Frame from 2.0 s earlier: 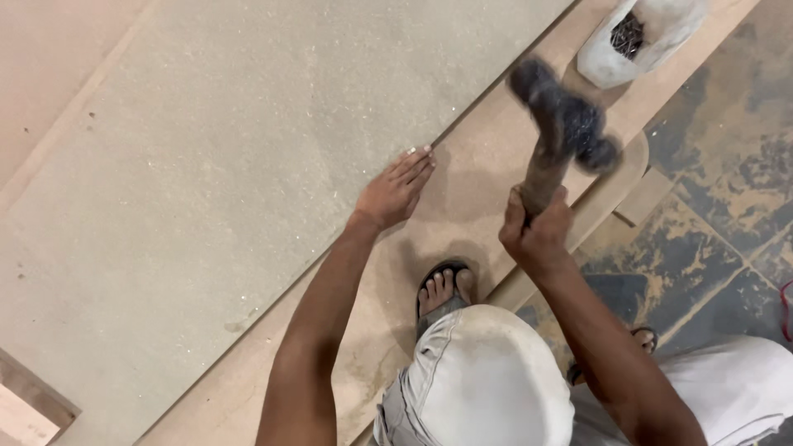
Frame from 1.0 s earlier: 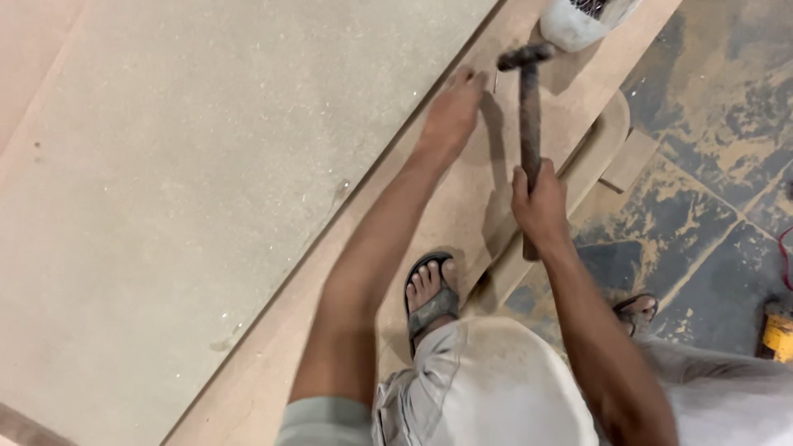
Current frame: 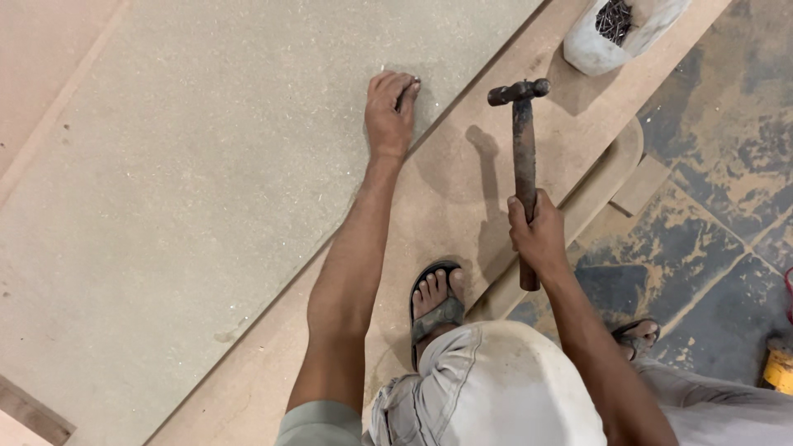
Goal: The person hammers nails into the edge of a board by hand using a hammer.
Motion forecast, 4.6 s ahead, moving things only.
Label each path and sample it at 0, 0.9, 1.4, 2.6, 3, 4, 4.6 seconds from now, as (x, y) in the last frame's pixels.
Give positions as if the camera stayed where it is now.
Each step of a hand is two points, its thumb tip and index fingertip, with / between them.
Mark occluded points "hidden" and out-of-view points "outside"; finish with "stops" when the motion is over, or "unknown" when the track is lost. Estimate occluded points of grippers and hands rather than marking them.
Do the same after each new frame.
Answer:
ball-peen hammer: (524, 167) (469, 85) (465, 100) (461, 112) (457, 96) (475, 92) (539, 102)
left hand: (416, 86)/(413, 79) (418, 88)/(412, 82) (415, 93)/(411, 83) (411, 155)/(414, 142) (409, 150)/(412, 136) (410, 145)/(412, 131) (409, 154)/(413, 137)
right hand: (512, 198)/(518, 208) (497, 147)/(513, 133) (489, 153)/(509, 143) (486, 150)/(498, 140) (484, 165)/(499, 151) (485, 154)/(501, 139) (495, 163)/(503, 153)

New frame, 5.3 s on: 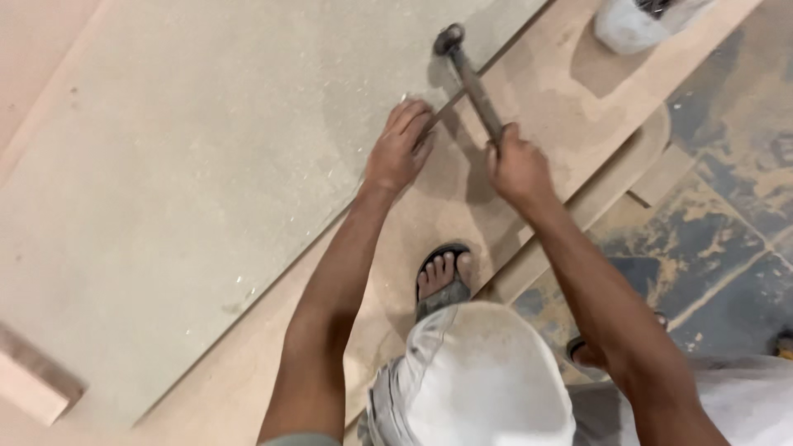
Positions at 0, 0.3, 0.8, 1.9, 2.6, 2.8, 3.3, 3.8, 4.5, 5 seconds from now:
ball-peen hammer: (475, 92) (528, 118) (536, 137) (619, 109) (674, 60) (675, 61) (680, 51) outside (715, 7) (715, 7)
white plastic nail container: (647, 19) (647, 19) (647, 19) (647, 19) (647, 19) (647, 19) (647, 19) (647, 19) outside outside
left hand: (422, 129)/(423, 107) (432, 106)/(428, 58) (420, 116)/(395, 89) (559, 25)/(562, 11) outside outside outside outside outside outside
right hand: (492, 134)/(506, 127) (520, 161)/(528, 163) (519, 161)/(519, 173) (594, 116)/(586, 128) (630, 89)/(679, 71) (630, 91)/(679, 73) (633, 87)/(678, 64) outside (655, 9)/(656, 0) outside

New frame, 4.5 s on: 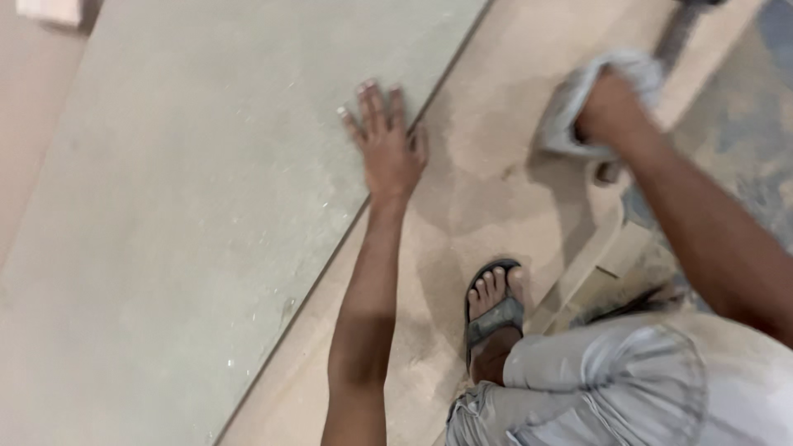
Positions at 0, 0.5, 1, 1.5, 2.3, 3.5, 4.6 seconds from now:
ball-peen hammer: (669, 52) (669, 52) (669, 52) (669, 52) (632, 130) (708, 164) (554, 115)
white plastic nail container: (601, 105) (612, 57) (622, 60) stops
steel nail: hidden hidden hidden hidden (538, 132) hidden (468, 143)
left hand: (422, 127)/(393, 89) (421, 125)/(405, 91) (414, 130)/(413, 90) (413, 121)/(410, 86) (499, 115)/(504, 103) (537, 136)/(535, 119) (472, 157)/(477, 142)
right hand: (582, 114)/(582, 105) (600, 53)/(607, 37) (607, 55)/(612, 45) (671, 52)/(663, 57) (639, 114)/(672, 93) (683, 164)/(700, 144) (533, 160)/(541, 150)

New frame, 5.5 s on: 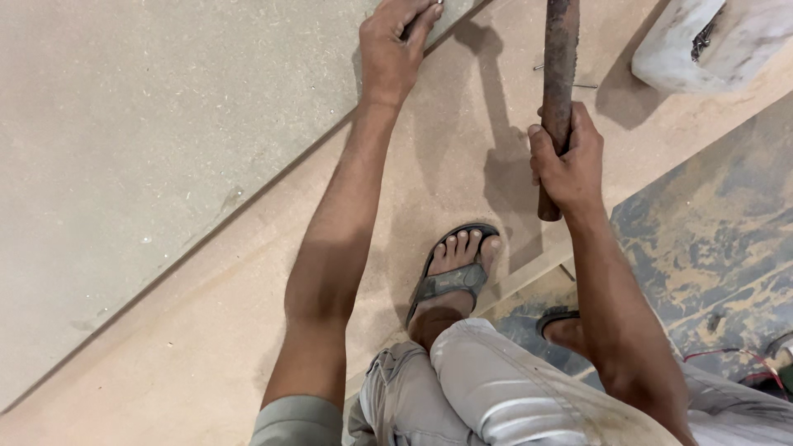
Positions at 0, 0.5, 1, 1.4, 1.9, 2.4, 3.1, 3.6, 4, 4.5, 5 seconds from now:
ball-peen hammer: (559, 74) (537, 70) (500, 69) (495, 70) (507, 54) (500, 64) (483, 72) (560, 115) (490, 59) (510, 57) (627, 66)
steel nail: (437, 4) (441, 14) (440, 19) (442, 16) (441, 18) (435, 20) hidden hidden hidden hidden hidden
left hand: (437, 12)/(435, 2) (439, 24)/(438, 9) (437, 26)/(438, 11) (436, 26)/(437, 10) (429, 34)/(433, 17) (386, 89)/(410, 60) (383, 91)/(414, 61) (376, 90)/(413, 60) (375, 91)/(408, 57) (386, 97)/(414, 65) (385, 95)/(413, 63)
right hand: (534, 130)/(542, 119) (539, 128)/(556, 110) (524, 138)/(546, 119) (522, 138)/(544, 126) (518, 130)/(540, 116) (517, 133)/(529, 136) (505, 146)/(521, 126) (507, 140)/(518, 138) (504, 127)/(523, 113) (507, 145)/(524, 128) (539, 141)/(556, 133)

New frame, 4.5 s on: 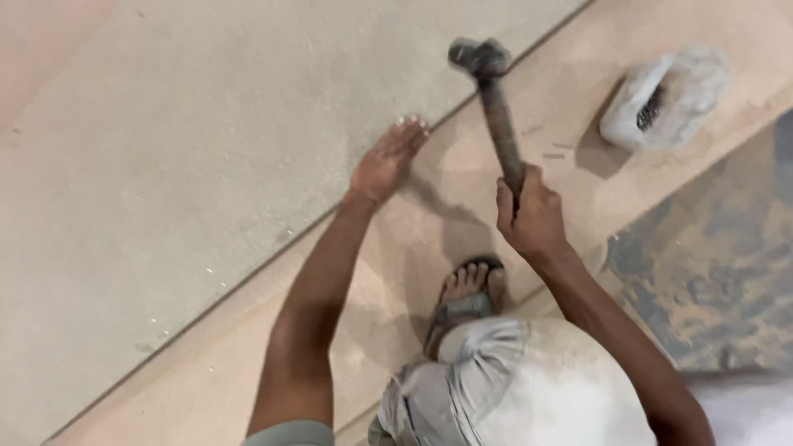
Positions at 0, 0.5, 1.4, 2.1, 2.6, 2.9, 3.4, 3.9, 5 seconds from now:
ball-peen hammer: (499, 124) (582, 131) (640, 165) (567, 154) (535, 150) (519, 132) (484, 78) (481, 98) (628, 41)
steel nail: (533, 129) (533, 129) (537, 120) (433, 91) (425, 66) (426, 70) (429, 70) stops
left hand: (404, 154)/(426, 130) (403, 152)/(425, 128) (516, 136)/(528, 129) (439, 104)/(436, 93) (425, 74)/(421, 67) (425, 77)/(422, 69) (428, 80)/(424, 74) (429, 83)/(424, 73) (419, 121)/(419, 107)
right hand: (501, 189)/(514, 176) (524, 185)/(536, 179) (598, 202)/(602, 207) (543, 196)/(547, 202) (519, 194)/(524, 198) (517, 178)/(525, 180) (513, 138)/(528, 131) (506, 143)/(526, 136) (555, 117)/(571, 106)

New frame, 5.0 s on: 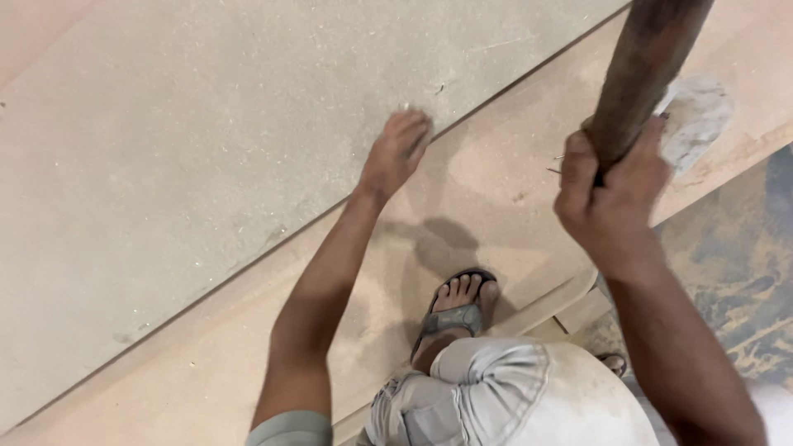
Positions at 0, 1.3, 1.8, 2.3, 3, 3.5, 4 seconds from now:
ball-peen hammer: (644, 74) (474, 119) (488, 110) (484, 128) (535, 138) (503, 152) (641, 173)
left hand: (426, 133)/(428, 120) (414, 159)/(424, 136) (413, 161)/(426, 138) (412, 162)/(426, 136) (412, 158)/(426, 136) (427, 164)/(437, 142) (552, 177)/(559, 169)
right hand: (566, 142)/(582, 133) (496, 170)/(506, 172) (502, 179)/(517, 171) (486, 181)/(504, 176) (492, 182)/(499, 177) (500, 193)/(508, 195) (609, 201)/(617, 209)

